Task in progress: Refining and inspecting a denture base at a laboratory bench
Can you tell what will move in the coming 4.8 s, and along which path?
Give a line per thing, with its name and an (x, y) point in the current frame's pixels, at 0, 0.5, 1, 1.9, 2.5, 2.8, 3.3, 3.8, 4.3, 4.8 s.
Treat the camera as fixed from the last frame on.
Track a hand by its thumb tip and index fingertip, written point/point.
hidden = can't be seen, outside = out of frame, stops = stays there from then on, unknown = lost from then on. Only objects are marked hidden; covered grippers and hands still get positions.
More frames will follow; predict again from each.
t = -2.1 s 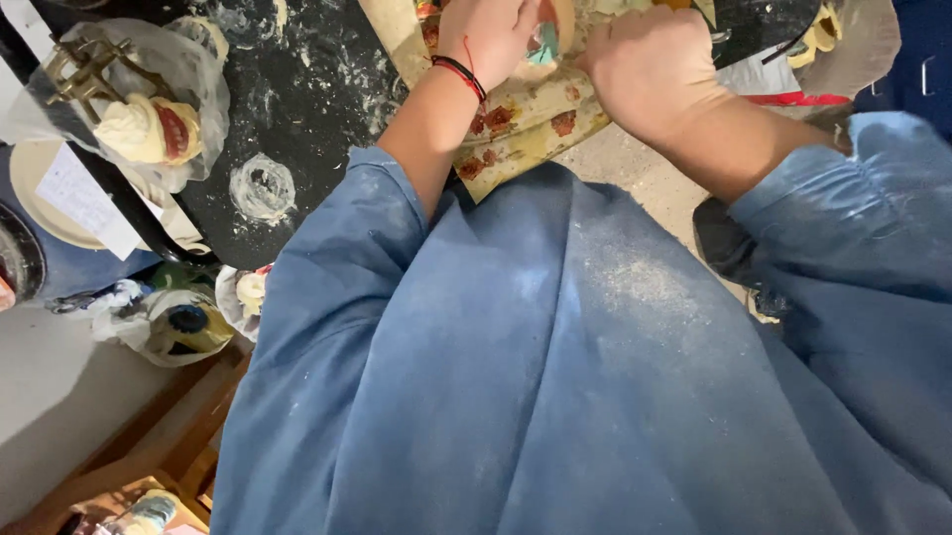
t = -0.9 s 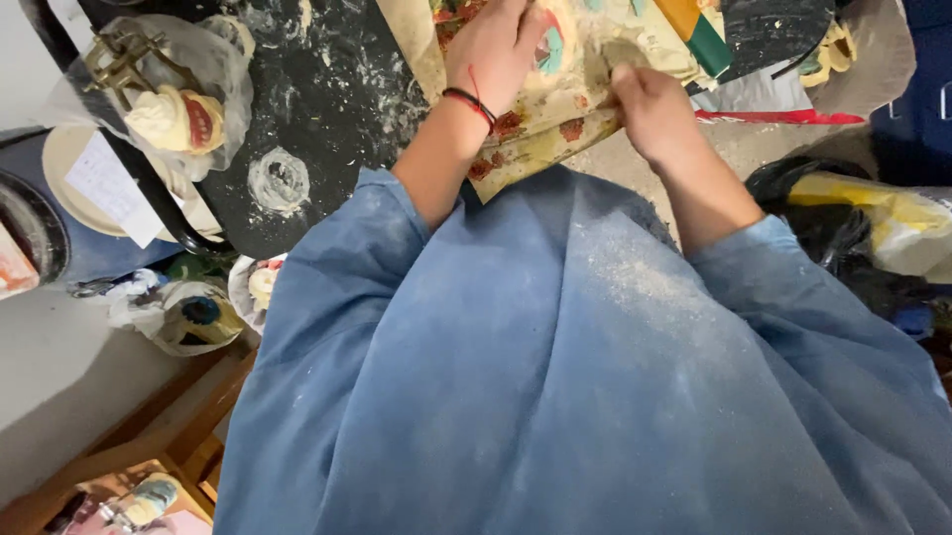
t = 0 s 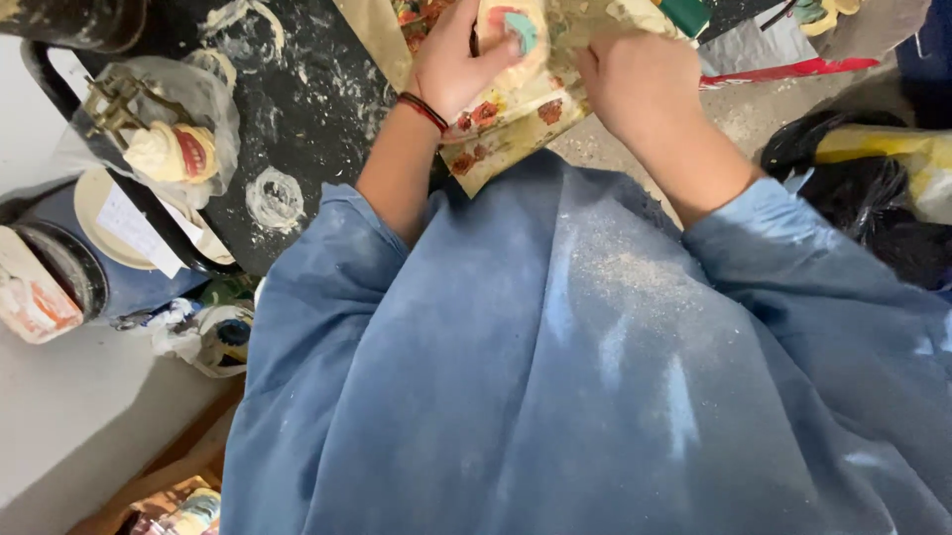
plaster cast with pink denture base: (513, 37) (513, 39) (512, 34) (524, 45) (507, 40) (514, 31) (515, 27) (524, 43) (514, 6) (508, 34)
thin carving knife: (562, 40) (539, 28) (542, 26) hidden hidden hidden hidden (555, 82) (599, 47) hidden
left hand: (514, 48)/outside (511, 47)/(506, 9) (505, 47)/outside (513, 48)/(507, 39) (519, 51)/(501, 30) (529, 51)/(510, 21) (525, 49)/outside (536, 55)/(507, 10) (511, 36)/outside (492, 38)/outside
right hand: (584, 49)/(608, 73) (592, 20)/(584, 20) (572, 28)/(585, 10) (576, 52)/(581, 55) (587, 64)/(597, 80) (596, 72)/(596, 61) (575, 70)/(580, 66) (563, 88)/(573, 91) (604, 52)/(608, 62) (587, 43)/(607, 69)

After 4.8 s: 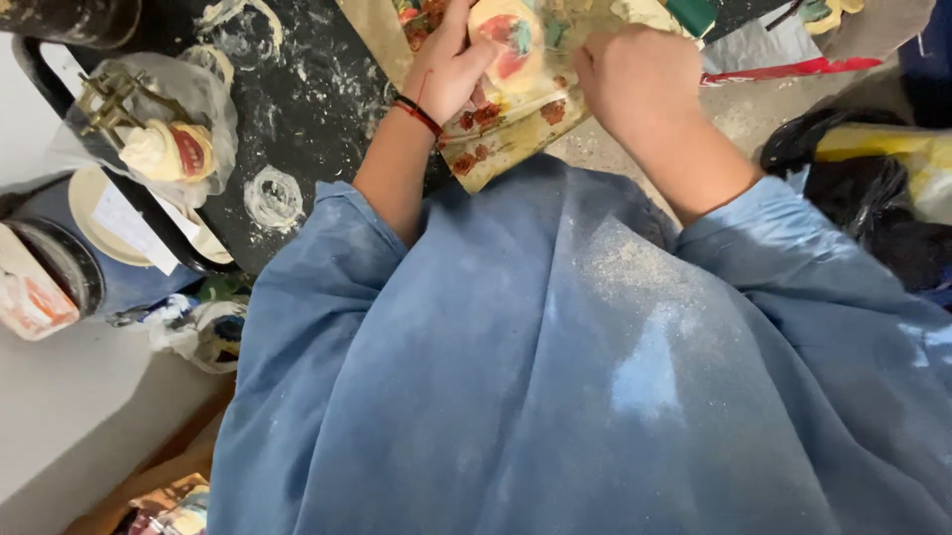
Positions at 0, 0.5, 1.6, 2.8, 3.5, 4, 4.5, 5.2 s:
plaster cast with pink denture base: (506, 40) (504, 37) (518, 36) (491, 12) (507, 40) (657, 63) outside outside
thin carving knife: hidden hidden hidden hidden (585, 10) (593, 19) (600, 29) (600, 29)
clear plastic film: hidden hidden hidden hidden (554, 38) (669, 68) outside outside
left hand: (490, 45)/outside (499, 41)/outside (521, 38)/(501, 33) (499, 42)/outside (504, 80)/outside (647, 123)/(639, 12) outside outside
right hand: (585, 49)/(605, 75) (612, 41)/(597, 39) (587, 52)/(598, 53) (551, 36)/(557, 28) (611, 20)/(595, 2) (682, 61)/(677, 104) outside outside

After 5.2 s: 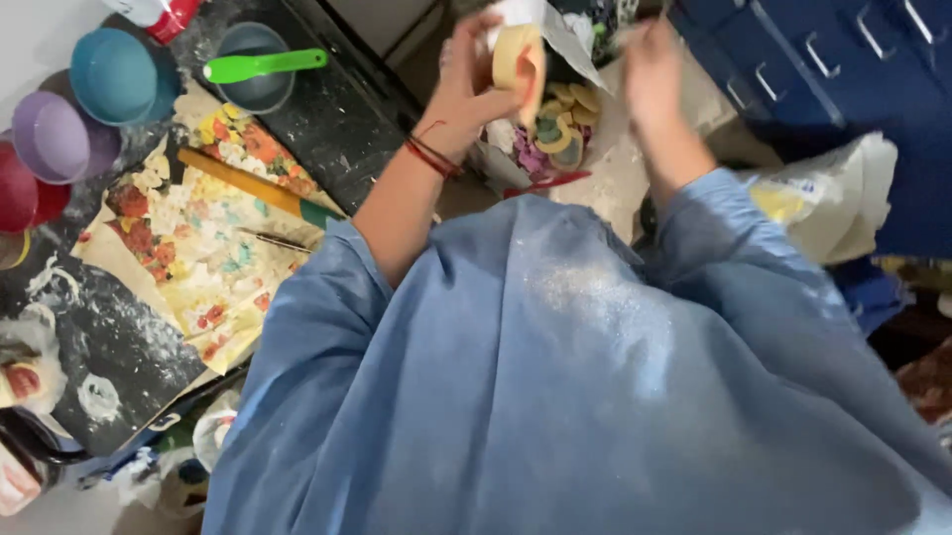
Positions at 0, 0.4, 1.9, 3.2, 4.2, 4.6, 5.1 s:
plaster cast with pink denture base: (519, 71) (511, 90) (96, 351) stops
thin carving knife: (277, 241) (277, 241) (277, 241) (225, 295) hidden hidden (670, 245)
hammer with yellow and green handle: (253, 184) (253, 184) (238, 178) (302, 174) stops
floral patterned sheet: (208, 230) (208, 230) (208, 230) (200, 278) (328, 298) (556, 177) (564, 182)
left hand: (520, 95)/(500, 25) (483, 98)/(484, 49) (136, 355)/(115, 340) (170, 365)/(159, 345) (192, 387)/(182, 342) unknown
right hand: (638, 31)/(632, 34) (551, 101)/(556, 92) (285, 200)/(278, 176) (250, 300)/(236, 281) (457, 321)/(474, 300) (629, 232)/(633, 217) (640, 176)/(644, 189)

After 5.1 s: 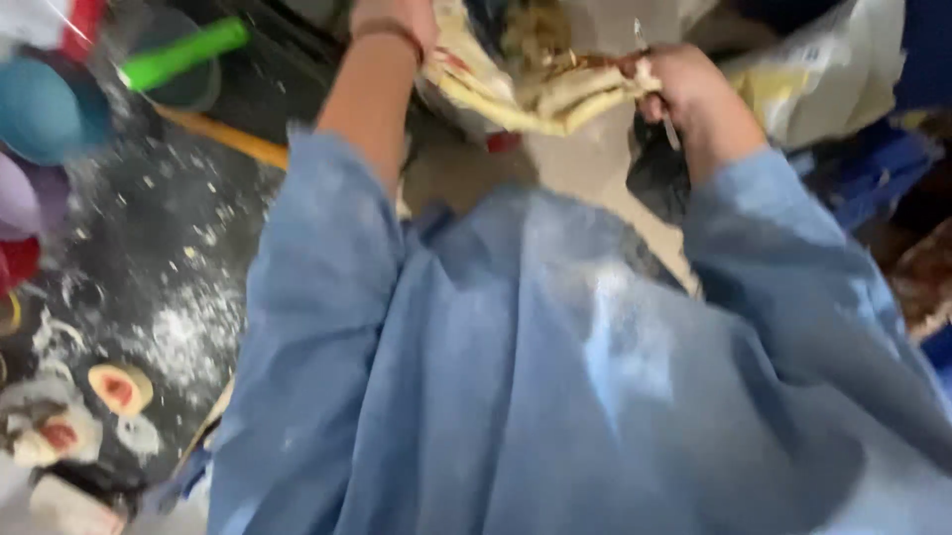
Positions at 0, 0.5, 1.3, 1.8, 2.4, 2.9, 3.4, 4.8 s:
plaster cast with pink denture base: (119, 388) (119, 388) (119, 388) (119, 388) (111, 379) (122, 306) (188, 244) (206, 218)
thin carving knife: (668, 126) (669, 118) (401, 189) (237, 234) (269, 193) (299, 155) stops
hammer with yellow and green handle: (223, 134) (223, 134) (223, 134) (223, 134) (223, 134) (211, 138) (299, 192) (222, 279)
floral patterned sheet: (535, 86) (540, 88) (323, 204) (181, 316) (160, 308) stops
right hand: (619, 53)/(626, 68) (619, 33)/(625, 49) (518, 80)/(492, 52) (263, 226)/(252, 221) (310, 128)/(287, 121) (247, 154)/(217, 123) (344, 245)/(337, 226) (271, 308)/(294, 304)

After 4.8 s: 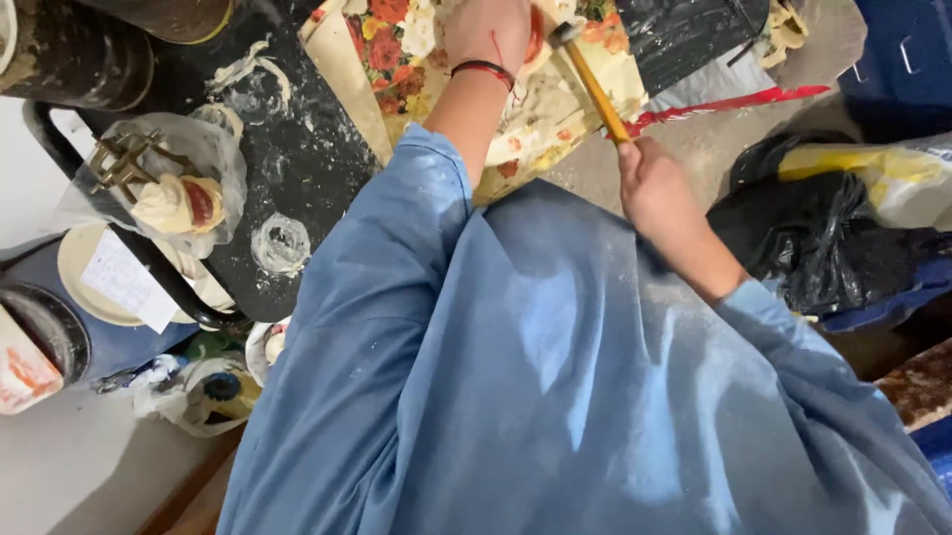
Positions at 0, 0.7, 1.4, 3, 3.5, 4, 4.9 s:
plaster cast with pink denture base: (531, 36) (513, 29) (442, 60) hidden hidden hidden (473, 71)
hammer with yellow and green handle: (595, 89) (612, 78) outside (661, 53) (598, 88) (622, 75) (638, 45)
left hand: outside/(507, 21) outside/(522, 32) (444, 64)/(436, 19) unknown
right hand: (634, 142)/(631, 155) (640, 127)/(629, 153) (668, 15)/outside (664, 131)/(654, 127) (638, 146)/(649, 146) (644, 149)/(649, 146) (617, 30)/(610, 20)

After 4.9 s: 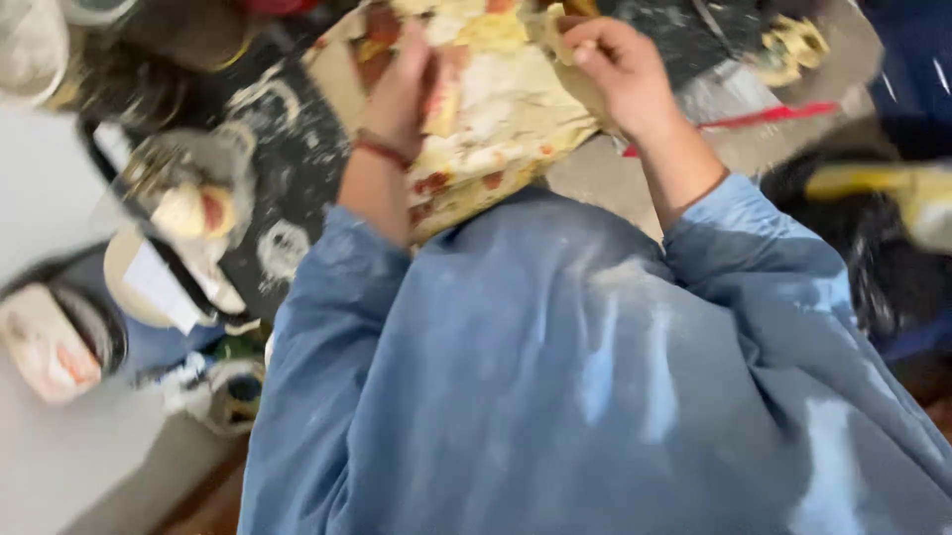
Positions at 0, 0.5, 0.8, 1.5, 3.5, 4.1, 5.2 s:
plaster cast with pink denture base: (442, 92) (518, 72) (601, 77) (566, 136) hidden (508, 69) (431, 63)
thin carving knife: (711, 21) (711, 21) (711, 21) (711, 21) (552, 76) (551, 73) (594, 86)
left hand: (419, 24)/(439, 83) (524, 93)/(497, 64) (608, 90)/(605, 64) (588, 121)/(590, 88) unknown
right hand: (580, 53)/(573, 44) (818, 47)/(815, 48) (698, 74)/(619, 151) (591, 150)/(585, 153) (570, 79)/(576, 70) (572, 84)/(573, 71) (491, 92)/(499, 79)

